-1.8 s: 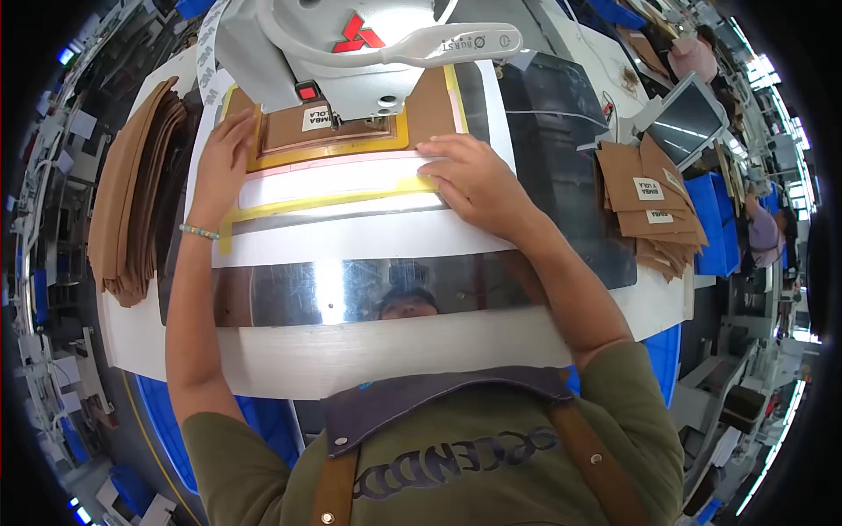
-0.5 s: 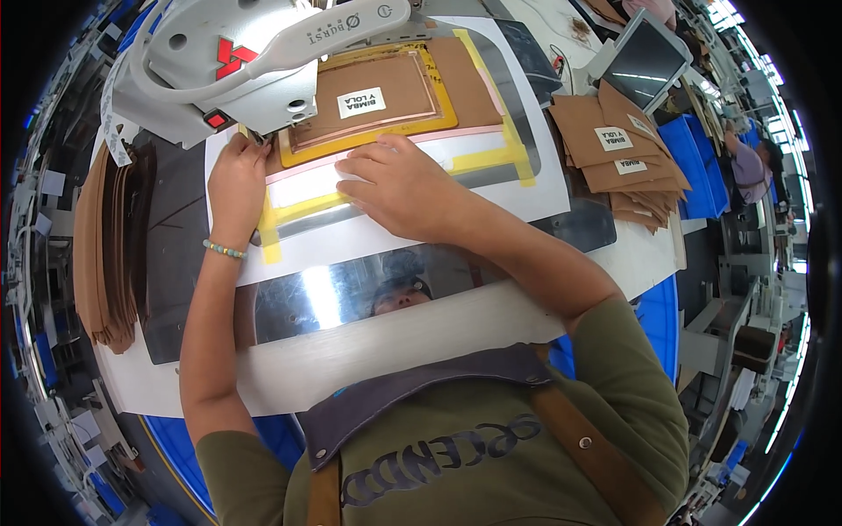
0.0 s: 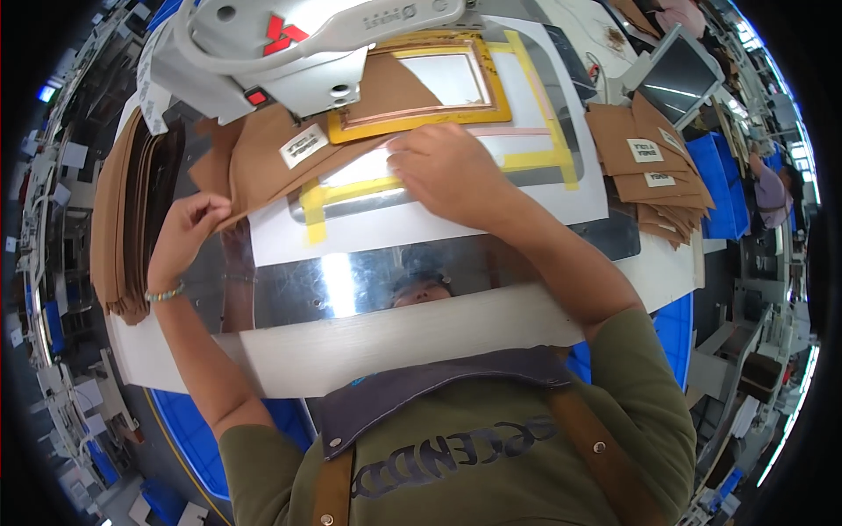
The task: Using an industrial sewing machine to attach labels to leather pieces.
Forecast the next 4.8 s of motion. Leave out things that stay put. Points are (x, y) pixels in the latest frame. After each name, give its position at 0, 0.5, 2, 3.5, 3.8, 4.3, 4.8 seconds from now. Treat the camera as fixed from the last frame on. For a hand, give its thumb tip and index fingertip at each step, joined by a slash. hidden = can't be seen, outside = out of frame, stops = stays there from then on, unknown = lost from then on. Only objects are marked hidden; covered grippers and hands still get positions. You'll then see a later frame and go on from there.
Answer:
brown leather panel with labelled pocket: (313, 131) (230, 200) hidden hidden hidden hidden hidden
white backing paper sheet: hidden hidden hidden (442, 67) (394, 95) (397, 86) (410, 88)
left hand: (221, 209)/(222, 211) (169, 263)/(156, 271) (150, 341)/(142, 325) (326, 167)/(326, 147) (346, 179)/(331, 137) stops
right hand: (402, 177)/(398, 167) (429, 150)/(424, 136) (421, 167)/(411, 149) (429, 56)/(423, 55) (391, 105)/(389, 104) (379, 109)/(377, 105) (475, 95)/(473, 98)

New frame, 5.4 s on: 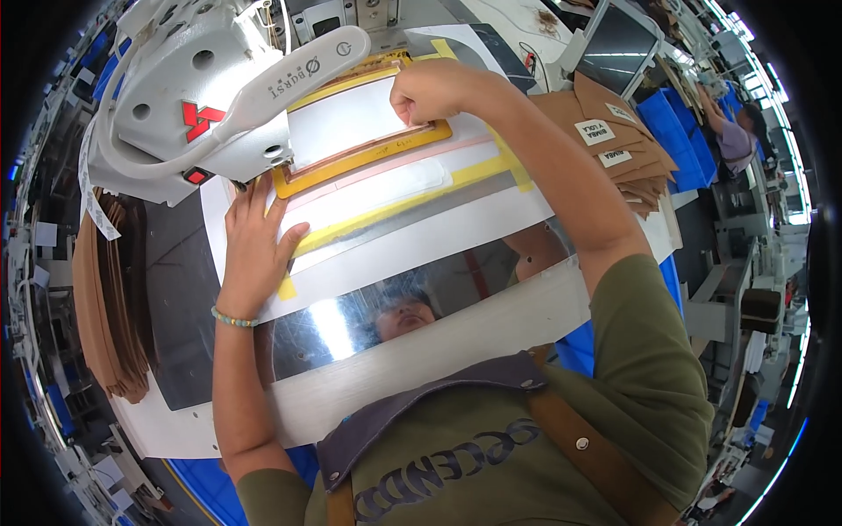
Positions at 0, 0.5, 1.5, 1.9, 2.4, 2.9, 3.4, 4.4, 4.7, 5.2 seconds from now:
white backing paper sheet: (346, 120) (346, 121) (334, 133) (334, 133) (334, 133) (334, 133) (334, 133) hidden hidden hidden
large brown leather panel: hidden hidden hidden (93, 277) (86, 285) (130, 279) (193, 266) (330, 127) (359, 120) (358, 124)
left hand: (303, 224)/(284, 185) (301, 223)/(282, 187) (221, 191)/(201, 171) (92, 281)/(86, 275) (84, 269)/(84, 271) (158, 299)/(156, 295) (182, 372)/(173, 358) (227, 229)/(228, 215) (257, 228)/(263, 199) (265, 238)/(261, 203)
right hand: (421, 118)/(417, 121) (416, 108)/(412, 114) (254, 361)/(183, 358) outside (368, 286)/(334, 305) (362, 281)/(335, 295) (285, 267)/(278, 269) (456, 151)/(452, 148) (486, 142)/(481, 131) (479, 156)/(480, 133)

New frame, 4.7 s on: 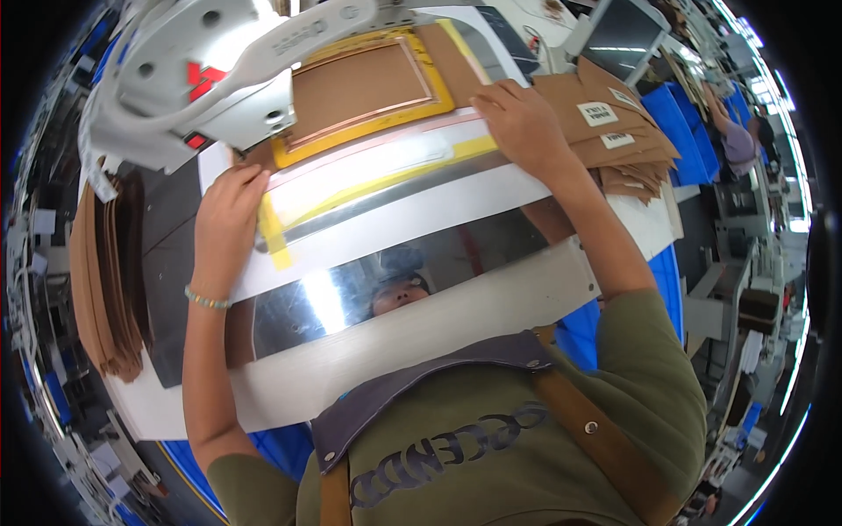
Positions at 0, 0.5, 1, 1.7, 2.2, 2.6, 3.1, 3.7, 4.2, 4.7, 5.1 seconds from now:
small brown pocket piece with white label: (614, 92) (614, 92) (614, 92) (614, 92) (614, 92) (614, 92) (616, 99) (589, 47) (337, 95) stops
left hand: (256, 200)/(263, 171) (263, 211)/(261, 175) (255, 209)/(252, 179) (259, 205)/(258, 176) (258, 211)/(256, 178) (256, 213)/(254, 179) (252, 212)/(253, 178) (236, 224)/(236, 190) (254, 175)/(256, 144) (278, 146)/(289, 121) (211, 146)/(210, 129)
right hand: (489, 120)/(484, 108) (482, 133)/(483, 111) (487, 130)/(479, 109) (494, 130)/(489, 111) (474, 141)/(473, 108) (473, 139)/(471, 108) (594, 80)/(589, 68) (608, 51)/(604, 51) (346, 89)/(338, 91) (334, 105)/(328, 102) (315, 137)/(286, 148)

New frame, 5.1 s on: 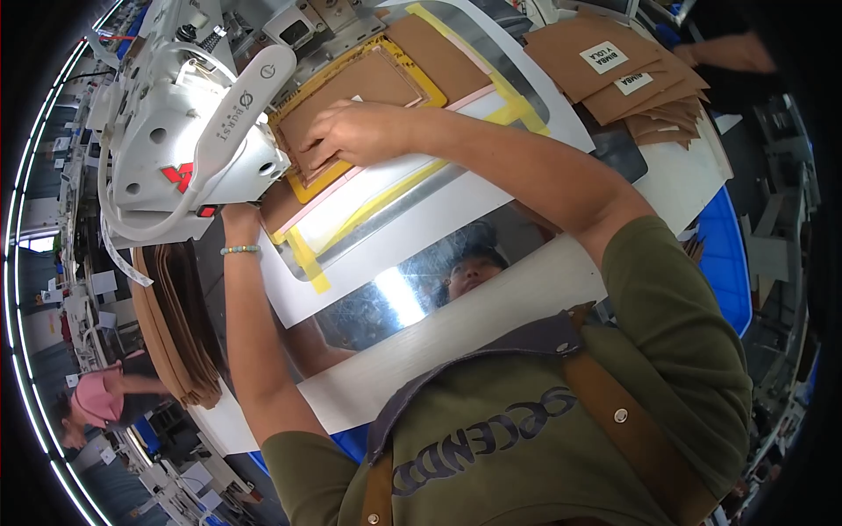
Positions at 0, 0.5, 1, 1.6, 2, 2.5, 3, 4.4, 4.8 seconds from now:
small brown pocket piece with white label: (347, 109) (363, 98) (361, 100) (360, 98) (366, 92) (365, 94) (370, 131) (389, 158) (388, 161)
left hand: (248, 181)/(243, 167) (298, 154)/(302, 129) (290, 155)/(296, 126) (296, 149)/(299, 128) (301, 140)/(304, 122) (297, 143)/(300, 126) (273, 181)/(271, 171) (375, 212)/(370, 168) (380, 204)/(367, 164)
right hand: (337, 155)/(313, 172) (342, 161)/(322, 173) (344, 155)/(321, 170) (344, 155)/(323, 168) (348, 149)/(326, 160) (340, 154)/(324, 165) (336, 144)/(319, 149) (460, 120)/(429, 106) (453, 120)/(433, 112)

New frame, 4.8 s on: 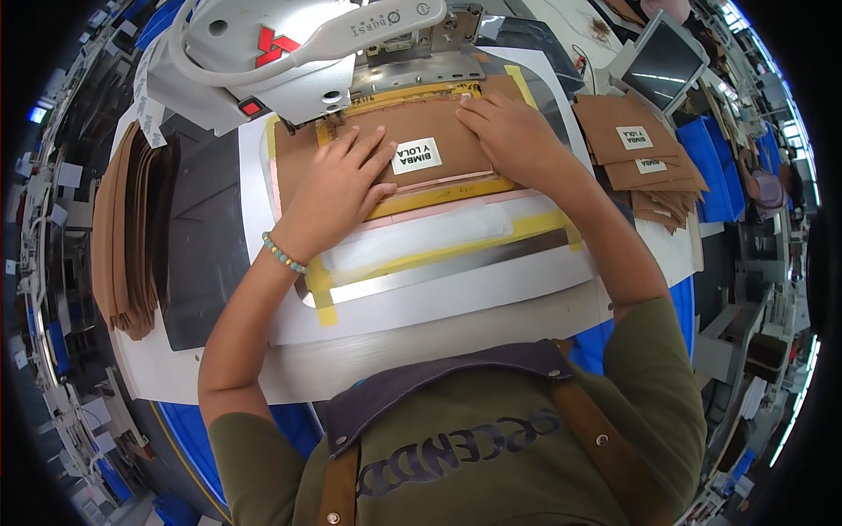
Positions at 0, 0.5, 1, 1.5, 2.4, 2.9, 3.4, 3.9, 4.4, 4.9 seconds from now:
small brown pocket piece with white label: (412, 149) (399, 151) (353, 158) (323, 168) (296, 178) (294, 173) (295, 164) (292, 142) (289, 130) (289, 128)
left hand: (387, 186)/(390, 144) (386, 180)/(384, 143) (387, 181)/(387, 143) (371, 181)/(370, 144) (316, 214)/(329, 179) (325, 228)/(341, 187) (330, 224)/(344, 184) (326, 186)/(338, 153) (323, 154)/(331, 127) (217, 170)/(220, 148)
right hand: (482, 135)/(468, 121) (472, 134)/(451, 117) (429, 139)/(411, 127) (394, 147)/(378, 131) (378, 186)/(349, 176) (390, 210)/(358, 199) (405, 172)/(375, 159) (410, 137)/(397, 129) (410, 136)/(398, 132) (405, 150)/(391, 143)

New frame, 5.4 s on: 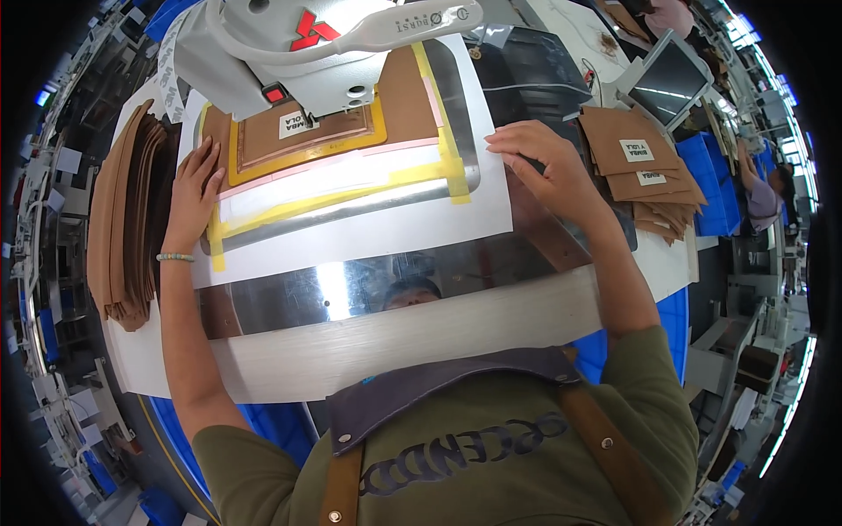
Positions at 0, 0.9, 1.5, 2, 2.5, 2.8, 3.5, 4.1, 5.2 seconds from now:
large brown leather panel: (313, 122) (441, 92) (300, 166) (239, 225) (179, 375) (238, 433) hidden hidden hidden
small brown pocket piece with white label: (301, 124) (301, 124) (286, 177) (230, 231) (182, 387) (244, 437) hidden hidden hidden
stack of white backing papers: (309, 184) (309, 184) (400, 190) (343, 237) (334, 244) (325, 242) (392, 218) (436, 183) (416, 179)
left hand: (217, 170)/(216, 144) (320, 129)/(317, 125) (201, 260)/(204, 256) (172, 277)/(159, 261) (174, 447)/(158, 441) (264, 472)/(256, 470) (347, 273)/(310, 208) (433, 198)/(435, 144) (371, 196)/(372, 173)
right hand: (509, 159)/(492, 148) (417, 197)/(408, 188) (427, 191)/(405, 175) (429, 186)/(411, 169) (427, 201)/(400, 179) (425, 198)/(396, 174) (468, 190)/(452, 151) (476, 200)/(471, 158) (419, 177)/(423, 166)

